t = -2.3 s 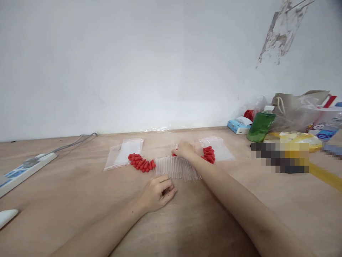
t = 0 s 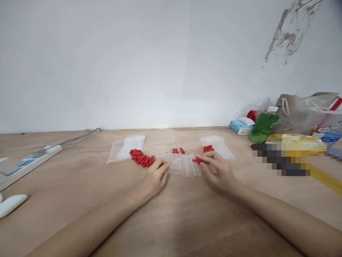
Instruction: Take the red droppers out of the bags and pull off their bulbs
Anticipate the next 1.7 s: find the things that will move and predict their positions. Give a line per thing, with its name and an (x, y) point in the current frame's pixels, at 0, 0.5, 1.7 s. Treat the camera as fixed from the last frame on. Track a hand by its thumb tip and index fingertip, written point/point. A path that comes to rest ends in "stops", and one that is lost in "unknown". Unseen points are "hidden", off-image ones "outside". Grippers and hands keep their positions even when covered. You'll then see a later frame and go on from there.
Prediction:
red rubber dropper bulb: (197, 161) (212, 140) hidden
clear dropper tube: (174, 161) (194, 164) hidden
left hand: (167, 168)/(175, 163) (196, 170)/(195, 171) (169, 178)/(172, 178)
right hand: (204, 164)/(198, 156) (213, 139)/(215, 141) (182, 152)/(185, 151)

